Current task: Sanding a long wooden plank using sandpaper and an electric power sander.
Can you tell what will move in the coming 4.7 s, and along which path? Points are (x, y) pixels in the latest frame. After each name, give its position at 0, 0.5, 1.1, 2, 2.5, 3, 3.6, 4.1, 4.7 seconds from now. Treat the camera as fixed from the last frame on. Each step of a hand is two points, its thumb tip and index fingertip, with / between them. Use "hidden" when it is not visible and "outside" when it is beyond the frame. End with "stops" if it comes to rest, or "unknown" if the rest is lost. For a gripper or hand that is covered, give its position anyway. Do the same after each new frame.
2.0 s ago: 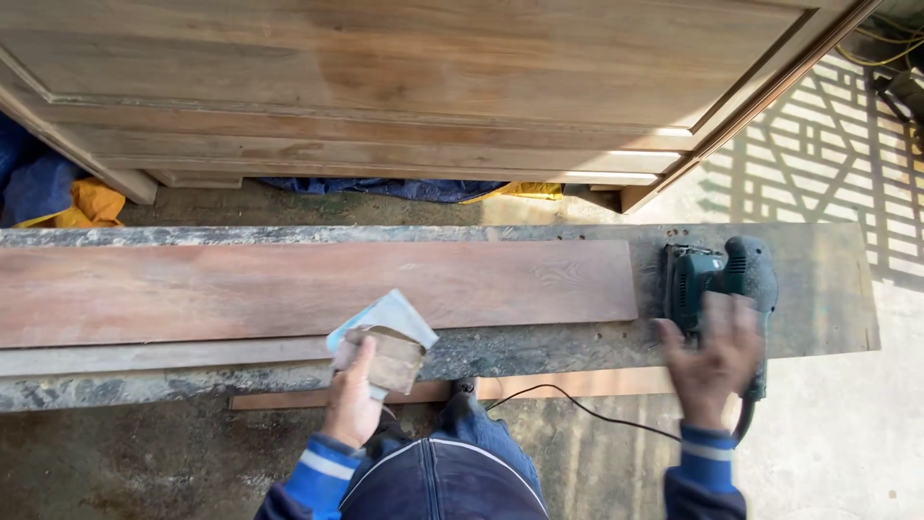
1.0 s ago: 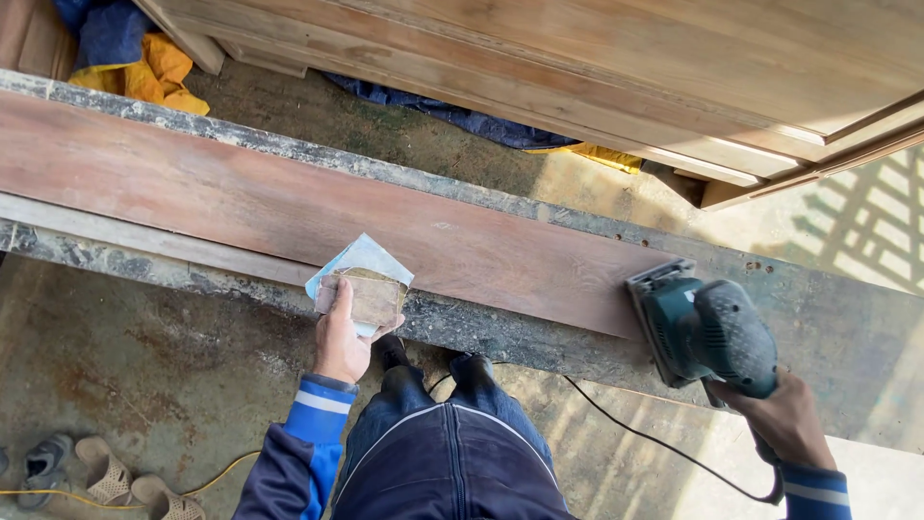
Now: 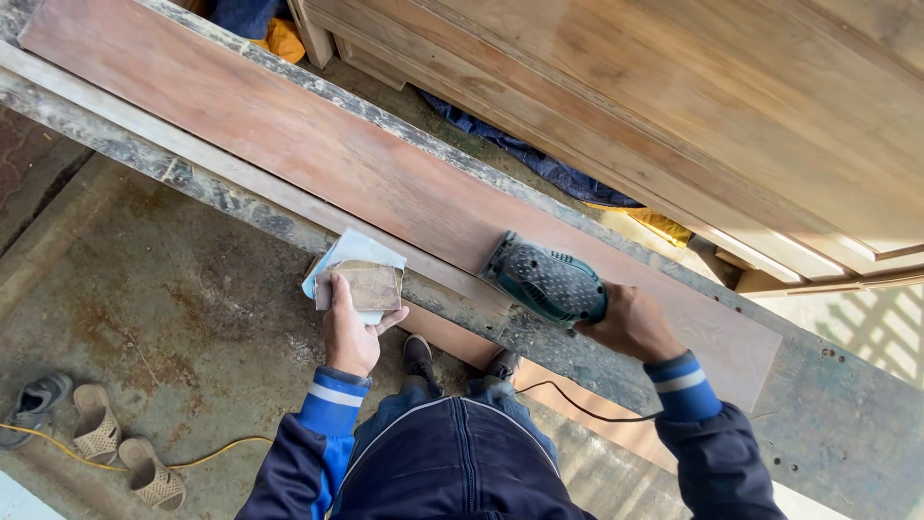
teal electric power sander: (546, 280) (428, 224) (505, 269) (534, 290) (347, 200) (224, 112) (307, 159) (437, 232) (611, 281)
folded sandpaper sheets: (358, 277) (448, 131) (552, 194) (593, 220) (385, 125) (221, 4) (323, 61) (485, 165) (705, 258)
left hand: (339, 271)/(354, 263) (425, 153)/(425, 105) (522, 212)/(541, 176) (569, 264)/(575, 198) (382, 157)/(365, 100) (232, 35)/outside (328, 89)/(318, 47) (479, 195)/(471, 147) (666, 278)/(693, 239)
right hand: (577, 327)/(593, 300) (447, 262)/(461, 239) (519, 306)/(537, 283) (561, 334)/(580, 312) (385, 242)/(403, 217) (270, 158)/(290, 135) (349, 204)/(366, 183) (465, 282)/(487, 262) (638, 344)/(655, 334)

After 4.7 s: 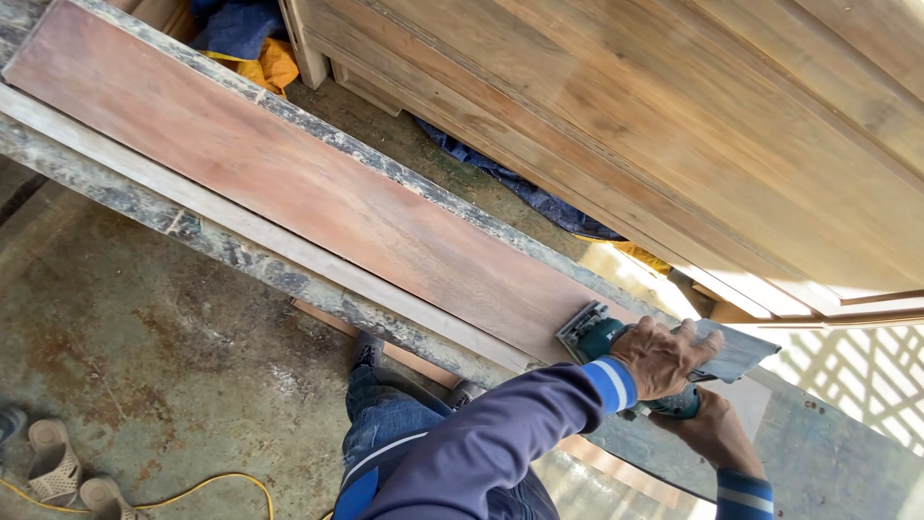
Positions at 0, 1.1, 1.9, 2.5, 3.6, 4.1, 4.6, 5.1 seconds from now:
teal electric power sander: (635, 364) (443, 234) (385, 205) (556, 308) (491, 290) (375, 242) (480, 311) (531, 354)
folded sandpaper sheets: (729, 352) (471, 150) (413, 111) (614, 248) (529, 226) (391, 160) (526, 247) (596, 310)
left hand: (689, 366)/(717, 332) (460, 185)/(448, 137) (407, 139)/(404, 100) (583, 278)/(601, 235) (513, 259)/(514, 213) (389, 185)/(387, 151) (505, 276)/(510, 232) (560, 346)/(578, 297)
right hand: (653, 419)/(668, 408) (462, 265)/(475, 244) (403, 237)/(421, 220) (566, 343)/(582, 331) (506, 327)/(519, 308) (396, 276)/(414, 260) (491, 346)/(507, 326) (542, 396)/(561, 383)

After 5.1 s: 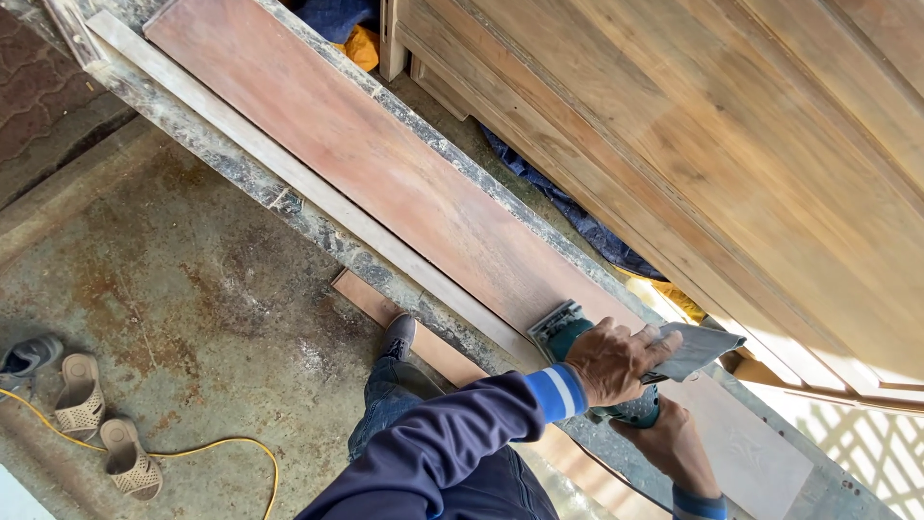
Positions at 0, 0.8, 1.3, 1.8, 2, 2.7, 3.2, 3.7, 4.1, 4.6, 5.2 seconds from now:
teal electric power sander: (609, 378) (488, 292) (582, 349) (757, 466) (765, 476) (685, 348) (589, 270) (595, 280) (646, 337) (764, 459) outside
folded sandpaper sheets: (693, 350) (511, 229) (616, 292) (857, 443) (876, 465) (753, 294) (638, 197) (650, 211) (720, 274) (858, 426) outside
left hand: (646, 377)/(676, 333) (502, 252)/(519, 228) (610, 305)/(614, 277) (822, 452)/(847, 422) (829, 472)/(861, 441) (726, 326)/(745, 284) (629, 220)/(640, 193) (638, 230)/(646, 204) (703, 293)/(711, 262) (834, 446)/(849, 419) outside
right hand: (611, 422)/(630, 412) (496, 324)/(505, 312) (588, 378)/(592, 362) (743, 497)/(753, 479) (763, 514)/(774, 498) (688, 387)/(701, 365) (593, 308)/(605, 287) (592, 318)/(607, 299) (645, 370)/(658, 351) (764, 493)/(773, 484) outside

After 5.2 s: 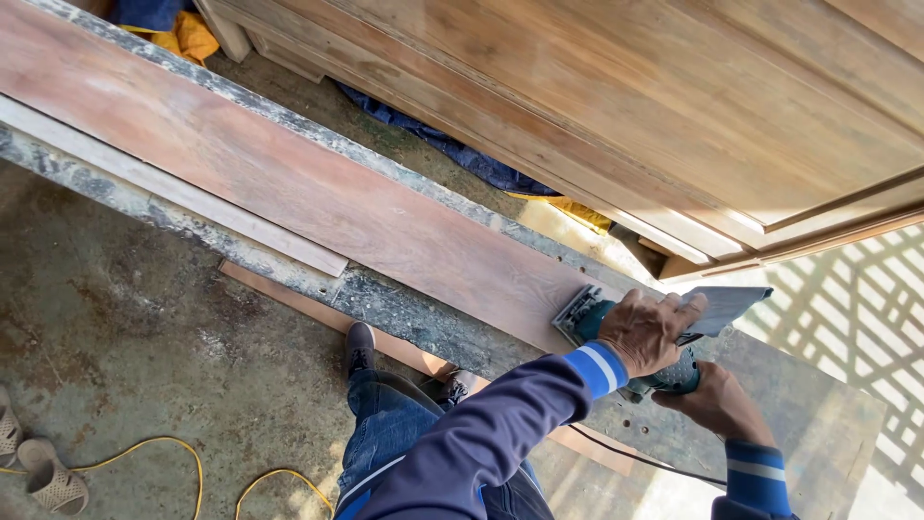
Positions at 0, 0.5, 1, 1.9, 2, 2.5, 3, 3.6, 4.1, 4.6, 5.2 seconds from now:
teal electric power sander: (641, 354) (550, 296) (434, 238) (611, 348) (609, 348) (496, 317) (364, 257) (500, 319) (620, 352) (563, 293) (414, 207)
folded sandpaper sheets: (718, 311) (598, 227) (445, 154) (698, 315) (696, 316) (541, 260) (356, 180) (535, 259) (708, 314) (611, 226) (424, 109)
left hand: (673, 338)/(700, 293) (581, 259)/(583, 219) (444, 182)/(448, 155) (656, 356)/(673, 299) (652, 359)/(669, 304) (523, 306)/(526, 247) (358, 204)/(364, 182) (521, 283)/(526, 244) (666, 350)/(687, 302) (595, 265)/(597, 219) (425, 141)/(430, 107)
right hand: (657, 398)/(672, 386) (565, 331)/(585, 313) (455, 273)/(470, 252) (632, 402)/(655, 395) (630, 404)/(653, 397) (507, 354)/(530, 335) (404, 287)/(412, 270) (511, 355)/(529, 329) (638, 403)/(654, 394) (584, 332)/(599, 318) (432, 240)/(452, 226)

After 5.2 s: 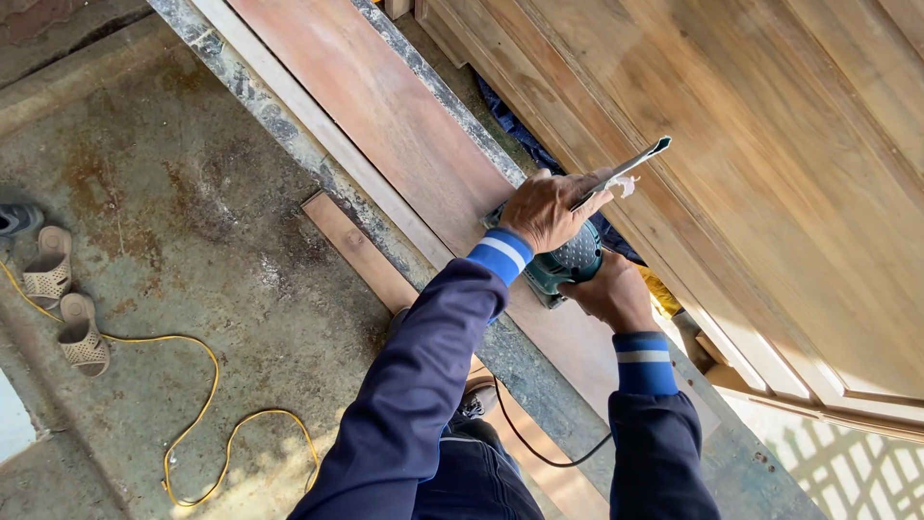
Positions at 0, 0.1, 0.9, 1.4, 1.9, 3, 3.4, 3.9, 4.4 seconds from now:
teal electric power sander: (560, 256) (555, 254) (544, 340) (577, 371) (549, 300) (780, 477) (757, 481) (707, 503) (735, 474)
folded sandpaper sheets: (619, 173) (612, 171) (594, 280) (649, 330) (595, 229) (913, 471) (874, 463) (813, 494) (853, 460)
left hand: (606, 202)/(626, 173) (599, 201)/(619, 172) (580, 305)/(592, 272) (613, 357)/(634, 314) (594, 256)/(588, 243) (869, 478)/(895, 449) (841, 482)/(864, 448) (771, 505)/(806, 470) (807, 481)/(839, 445)
right hand: (561, 291)/(582, 283) (556, 290)/(575, 283) (543, 381)/(564, 357) (575, 414)/(594, 401) (559, 337)/(572, 320) (761, 512)/(773, 510) (739, 517)/(756, 511) outside (729, 519)/(747, 505)

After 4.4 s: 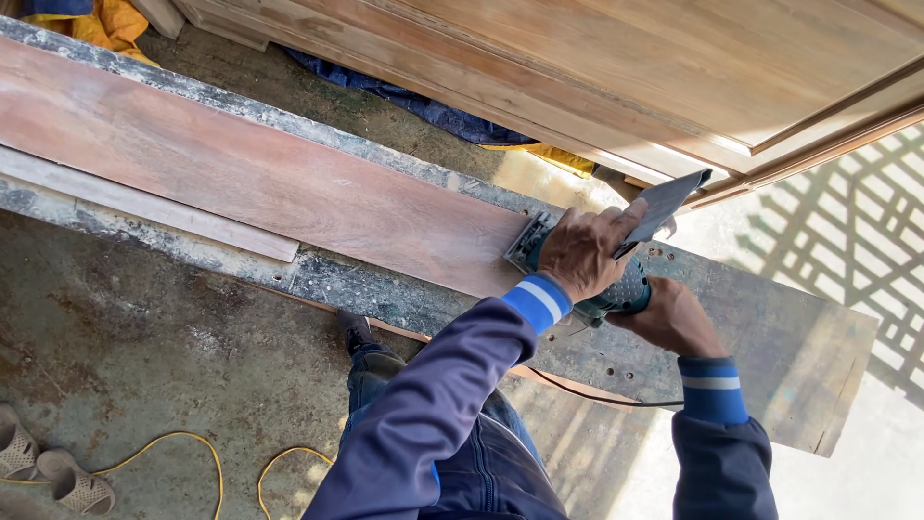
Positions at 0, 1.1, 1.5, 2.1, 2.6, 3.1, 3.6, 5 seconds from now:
teal electric power sander: (595, 277) (386, 246) (251, 175) (221, 144) (390, 208) (429, 249) (288, 245) (151, 128)
folded sandpaper sheets: (663, 208) (387, 156) (211, 69) (178, 21) (407, 110) (434, 159) (240, 154) (114, 22)
left hand: (640, 249)/(646, 201) (386, 191)/(376, 156) (218, 101)/(212, 70) (187, 57)/(186, 29) (405, 144)/(392, 99) (434, 201)/(419, 154) (248, 183)/(238, 146) (108, 53)/(122, 32)
right hand: (613, 320)/(628, 301) (405, 281)/(427, 255) (288, 210)/(307, 181) (260, 180)/(281, 154) (412, 243)/(428, 232) (463, 281)/(480, 262) (330, 269)/(348, 239) (195, 169)/(218, 143)

